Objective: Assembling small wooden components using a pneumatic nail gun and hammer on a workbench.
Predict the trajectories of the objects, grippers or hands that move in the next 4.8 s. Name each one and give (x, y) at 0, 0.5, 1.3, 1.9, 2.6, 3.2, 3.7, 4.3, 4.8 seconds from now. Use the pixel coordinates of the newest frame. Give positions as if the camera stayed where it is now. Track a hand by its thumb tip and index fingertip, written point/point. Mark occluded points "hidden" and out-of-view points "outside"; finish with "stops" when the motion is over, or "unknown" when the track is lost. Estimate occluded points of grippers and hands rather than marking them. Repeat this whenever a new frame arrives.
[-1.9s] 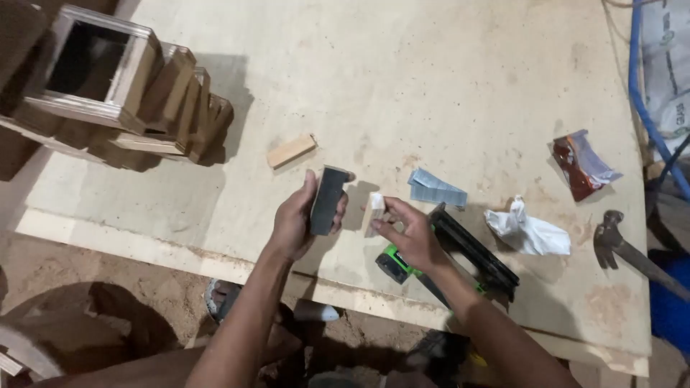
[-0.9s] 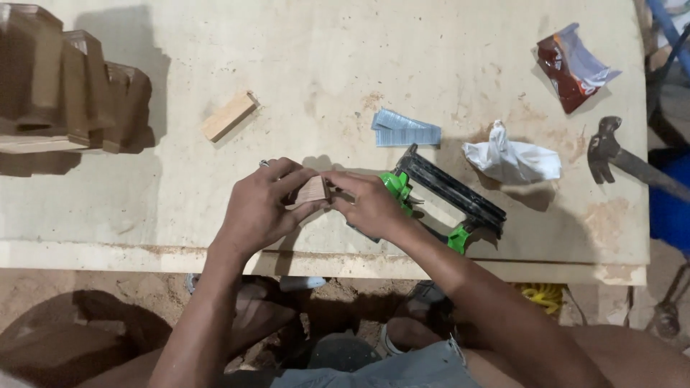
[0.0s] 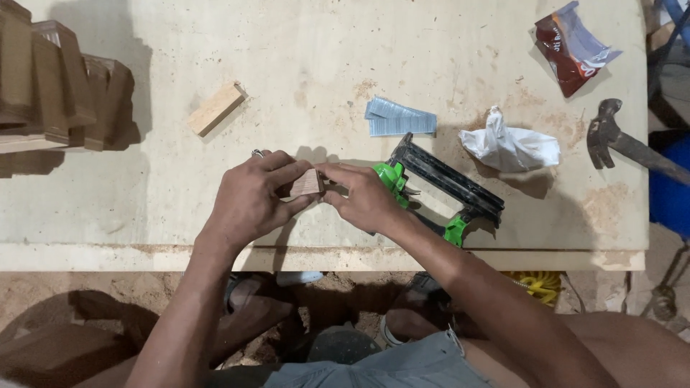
black-faced plywood piece: (305, 183) (306, 184) (307, 184) (310, 180) (312, 181) (319, 183) (314, 185) (319, 184) (289, 201)
green and black pneumatic nail gun: (430, 195) (430, 195) (430, 195) (430, 195) (430, 195) (427, 171) (405, 149) (397, 138) (453, 84)
left hand: (310, 198)/(309, 170) (313, 198)/(311, 171) (315, 199)/(318, 169) (319, 199)/(307, 182) (315, 198)/(316, 171) (318, 196)/(304, 193) (315, 186)/(302, 201) (316, 189)/(306, 193) (297, 212)/(311, 131)
right hand: (327, 192)/(311, 172) (326, 192)/(316, 183) (327, 192)/(317, 182) (327, 226)/(318, 163) (401, 252)/(428, 174) (425, 226)/(423, 171) (409, 209)/(419, 207) (402, 194)/(408, 190) (455, 141)/(481, 151)

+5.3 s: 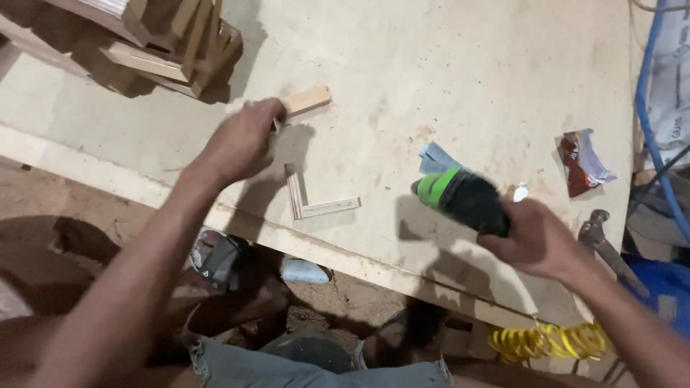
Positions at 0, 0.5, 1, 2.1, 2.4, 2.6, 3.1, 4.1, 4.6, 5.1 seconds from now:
black-faced plywood piece: (330, 207) (321, 180) (333, 158) (365, 216) (365, 213) (362, 208) (358, 202) (341, 189) (368, 169) (417, 180)
pale plywood piece: (293, 191) (336, 163) (355, 184) (381, 214) hidden hidden hidden (354, 199) (400, 199) (428, 211)
green and black pneumatic nail gun: (464, 200) (460, 215) (493, 213) (487, 234) (451, 214) (451, 206) (442, 189) (468, 194) (446, 244) (454, 252)
left hand: (264, 135)/(283, 124) (309, 187)/(312, 166) (338, 160)/(335, 176) (366, 229)/(375, 205) (360, 225)/(374, 207) (359, 221)/(372, 203) (353, 213)/(354, 209) (342, 201)/(345, 179) (357, 188)/(386, 163) (400, 204)/(428, 166)
right hand: (486, 243)/(488, 232) (468, 252)/(464, 204) (493, 245)/(495, 240) (500, 277)/(490, 237) (474, 256)/(486, 255) (470, 245)/(474, 247) (459, 227)/(463, 226) (478, 226)/(490, 210) (426, 271)/(447, 223) (415, 223)/(435, 181)

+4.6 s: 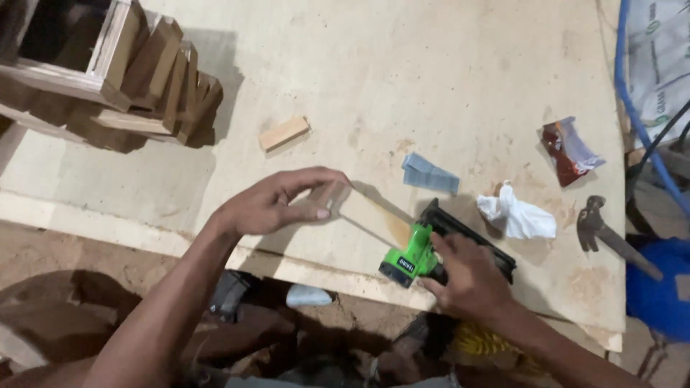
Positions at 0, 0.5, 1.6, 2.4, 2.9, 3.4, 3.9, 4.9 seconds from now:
black-faced plywood piece: (327, 198) (363, 205) (368, 208) (311, 209) (265, 191) (303, 203) (281, 211) (286, 211)
pale plywood piece: (374, 218) (398, 226) (408, 218) (371, 219) (354, 217) stops
claw hammer: (611, 239) (611, 239) (611, 239) (611, 239) (611, 239) (620, 237) (608, 235) (322, 204)
left hand: (325, 215)/(350, 188) (362, 226)/(383, 187) (371, 227)/(376, 189) (287, 190)/(342, 186) (259, 190)/(261, 193) (297, 210)/(296, 205) (298, 223)/(269, 193) (287, 225)/(281, 209)
right hand: (417, 283)/(432, 233) (380, 241)/(393, 200) (424, 233)/(414, 213) (365, 231)/(371, 204) (384, 223)/(384, 206) (591, 193)/(617, 186) (612, 232)/(631, 237) (314, 219)/(331, 215)

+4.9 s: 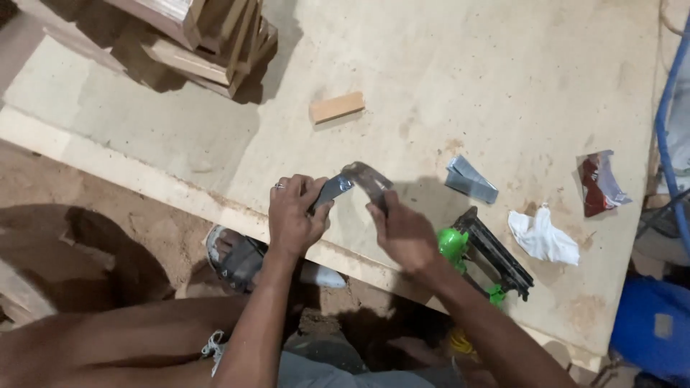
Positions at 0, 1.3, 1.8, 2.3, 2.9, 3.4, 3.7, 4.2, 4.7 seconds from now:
claw hammer: (377, 194) (383, 150) (380, 166) (390, 156) (406, 191) (391, 182) (392, 179) (390, 174) (388, 212)
left hand: (330, 206)/(326, 187) (327, 209)/(321, 189) (327, 210)/(323, 192) (328, 211)/(332, 196) (319, 218)/(315, 206) (322, 215)/(328, 203) (323, 214)/(330, 203) (320, 217)/(330, 202) (319, 211)/(326, 200)
right hand: (368, 208)/(380, 206) (377, 159)/(390, 175) (381, 168)/(396, 186) (388, 157)/(396, 177) (398, 189)/(402, 211) (385, 195)/(403, 201) (388, 187)/(412, 187) (384, 194)/(409, 188) (392, 225)/(403, 212)

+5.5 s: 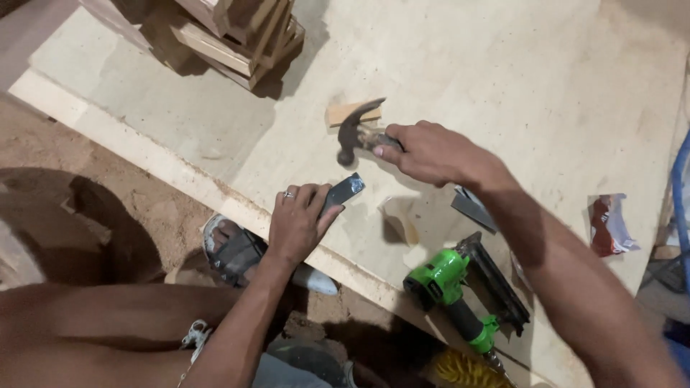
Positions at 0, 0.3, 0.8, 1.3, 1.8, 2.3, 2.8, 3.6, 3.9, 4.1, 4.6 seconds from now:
black-faced plywood piece: (343, 191) (342, 190) (344, 193) (346, 196) (346, 193) (341, 198) (340, 192) (379, 207) (388, 208) (392, 207) (382, 207)
pale plywood piece: (400, 221) (400, 221) (400, 221) (400, 221) (400, 221) (400, 221) (402, 208) (418, 210) (400, 215) (403, 212) (396, 216)
claw hammer: (377, 140) (363, 118) (370, 138) (390, 160) (401, 169) (449, 156) stops
left hand: (342, 210)/(329, 185) (340, 209)/(329, 185) (340, 207)/(331, 186) (341, 209)/(335, 187) (340, 209)/(335, 187) (337, 215)/(326, 195) (357, 209)/(348, 183) (378, 192)/(390, 186) (399, 227)/(397, 192) (396, 226)/(400, 196) (378, 225)/(388, 198)
right hand: (378, 145)/(399, 160) (360, 133)/(384, 145) (368, 143)/(391, 153) (383, 166)/(403, 170) (388, 193)/(410, 197) (447, 148)/(448, 152) (394, 217)/(404, 196) (410, 232)/(422, 201) (386, 223)/(398, 194) (388, 220)/(400, 193) (388, 224)/(394, 198)

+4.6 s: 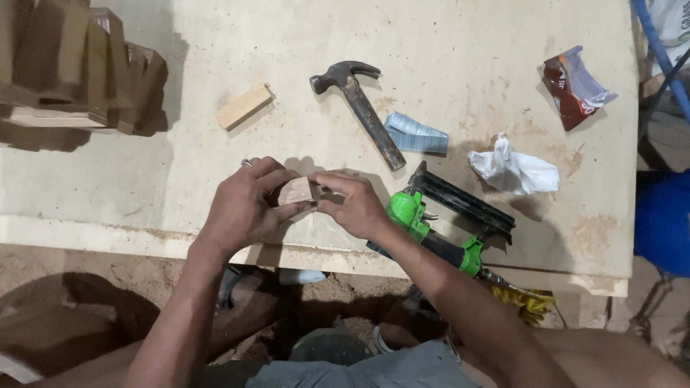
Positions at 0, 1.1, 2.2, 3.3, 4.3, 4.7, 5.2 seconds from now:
black-faced plywood piece: (295, 192) (297, 194) (305, 194) (310, 195) stops
green and black pneumatic nail gun: (440, 221) (440, 221) (440, 221) (440, 221) (443, 220) (416, 158) (383, 153)
left hand: (299, 211)/(298, 180) (297, 213)/(299, 182) (310, 212)/(305, 184) (313, 213)/(307, 190) (320, 204)/(306, 198) stops
right hand: (318, 203)/(312, 175) (316, 203)/(310, 175) (322, 204)/(312, 177) (326, 206)/(315, 179) (441, 262)/(447, 221) (427, 207)/(437, 204) (385, 200)/(396, 198)

